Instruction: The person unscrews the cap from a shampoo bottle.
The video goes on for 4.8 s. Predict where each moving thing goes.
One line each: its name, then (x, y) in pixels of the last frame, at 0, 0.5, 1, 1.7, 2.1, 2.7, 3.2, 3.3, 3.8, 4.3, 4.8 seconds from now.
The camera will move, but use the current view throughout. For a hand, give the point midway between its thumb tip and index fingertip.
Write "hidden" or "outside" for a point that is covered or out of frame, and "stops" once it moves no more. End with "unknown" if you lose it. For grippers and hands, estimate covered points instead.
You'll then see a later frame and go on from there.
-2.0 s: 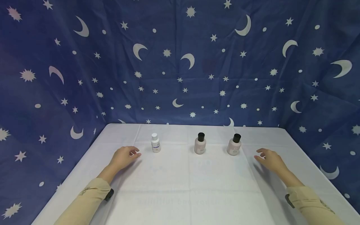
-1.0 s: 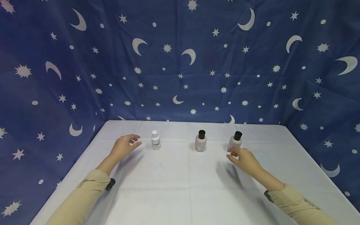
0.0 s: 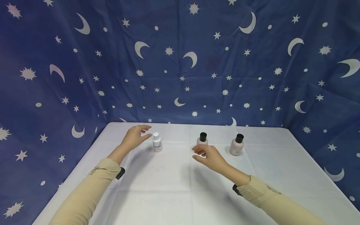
small white shampoo bottle: (157, 145) (157, 145) (157, 145) (157, 145) (158, 145) (158, 145) (161, 147) (162, 146) (168, 148) (179, 152) (188, 158)
white bottle cap: (156, 135) (156, 135) (156, 135) (156, 135) (156, 135) (157, 135) (159, 136) (160, 136) (165, 137) (176, 141) (182, 146)
left hand: (151, 131) (155, 129) (159, 131) (159, 132) (159, 135) (160, 134) (162, 134) (163, 135) (168, 136) (179, 141) (185, 145)
right hand: (192, 154) (177, 152) (166, 148) (160, 140) (158, 141) (157, 142) (160, 143) (161, 144) (166, 146) (177, 150) (184, 155)

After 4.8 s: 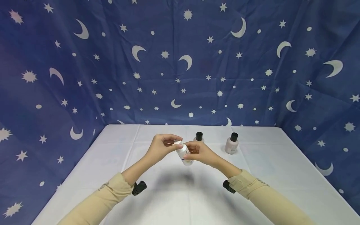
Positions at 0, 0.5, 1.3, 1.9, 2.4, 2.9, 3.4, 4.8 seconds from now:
small white shampoo bottle: (184, 155) (193, 164) (194, 155) (192, 150) (195, 148) (195, 148) (195, 150) (197, 147)
white bottle cap: (178, 144) (187, 151) (189, 141) (185, 136) (190, 134) (190, 135) (188, 136) (191, 134)
left hand: (182, 143) (188, 149) (191, 142) (189, 138) (189, 132) (191, 135) (190, 140) (196, 136)
right hand: (180, 153) (189, 160) (190, 149) (188, 145) (192, 144) (191, 143) (191, 146) (193, 143)

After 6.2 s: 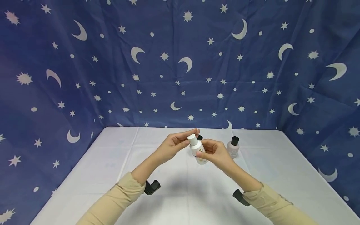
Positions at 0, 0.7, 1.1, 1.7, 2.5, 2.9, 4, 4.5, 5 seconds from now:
small white shampoo bottle: (199, 152) (199, 156) (195, 156) (197, 158) (197, 160) (196, 159) stops
white bottle cap: (192, 139) (192, 142) (188, 142) (190, 144) (189, 145) (187, 145) stops
left hand: (194, 135) (195, 140) (195, 139) (191, 141) (193, 146) (192, 146) (189, 140) (188, 135) (191, 142)
right hand: (195, 148) (194, 153) stops

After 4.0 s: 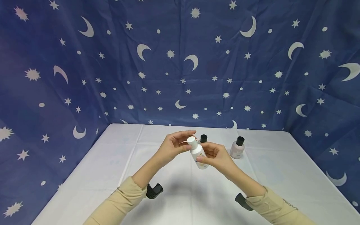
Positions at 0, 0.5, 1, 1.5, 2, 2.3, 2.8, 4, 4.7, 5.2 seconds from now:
small white shampoo bottle: (199, 156) (200, 156) (201, 157) (201, 157) (200, 157) (200, 157) (200, 157) (199, 155) (195, 154) (189, 156)
white bottle cap: (192, 141) (193, 141) (194, 142) (193, 141) (194, 141) (193, 142) (191, 141) (188, 140) (177, 146) (170, 147)
left hand: (195, 139) (194, 135) (196, 141) (197, 137) (196, 138) (197, 141) (197, 141) (190, 141) (177, 149) (173, 148)
right hand: (195, 153) (196, 152) (197, 153) (197, 153) (197, 153) (196, 153) (195, 153) (196, 151) (192, 151) (186, 152)

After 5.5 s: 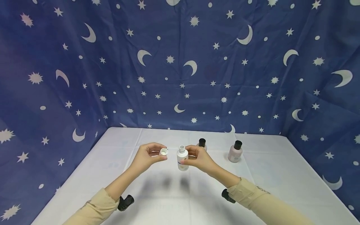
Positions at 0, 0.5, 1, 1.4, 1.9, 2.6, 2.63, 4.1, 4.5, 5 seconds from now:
small white shampoo bottle: (183, 159) (176, 160) (168, 156) (164, 152) (158, 149) stops
white bottle cap: (164, 152) (157, 158) (153, 164) (151, 166) (153, 172) (153, 175) stops
left hand: (166, 153) (159, 160) (155, 164) (154, 167) (156, 174) (155, 177) (155, 177) (154, 179) (155, 175) (158, 168)
right hand: (180, 156) (173, 158) (165, 153) (161, 150) (155, 146) (156, 147) (156, 148) (159, 151) (163, 152) (170, 156)

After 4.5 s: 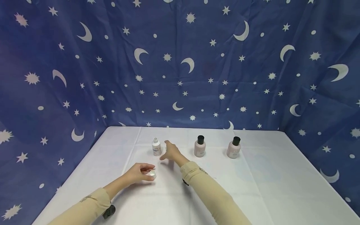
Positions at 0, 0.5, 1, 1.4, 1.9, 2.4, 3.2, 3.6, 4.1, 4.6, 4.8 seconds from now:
left hand: (155, 172) (157, 165) (164, 158) (172, 151) (180, 145) (186, 140) (195, 135) (200, 135) stops
right hand: (162, 150) (169, 154) (179, 157) (190, 157) (197, 162) (205, 162) (206, 151) (204, 147) (201, 146) stops

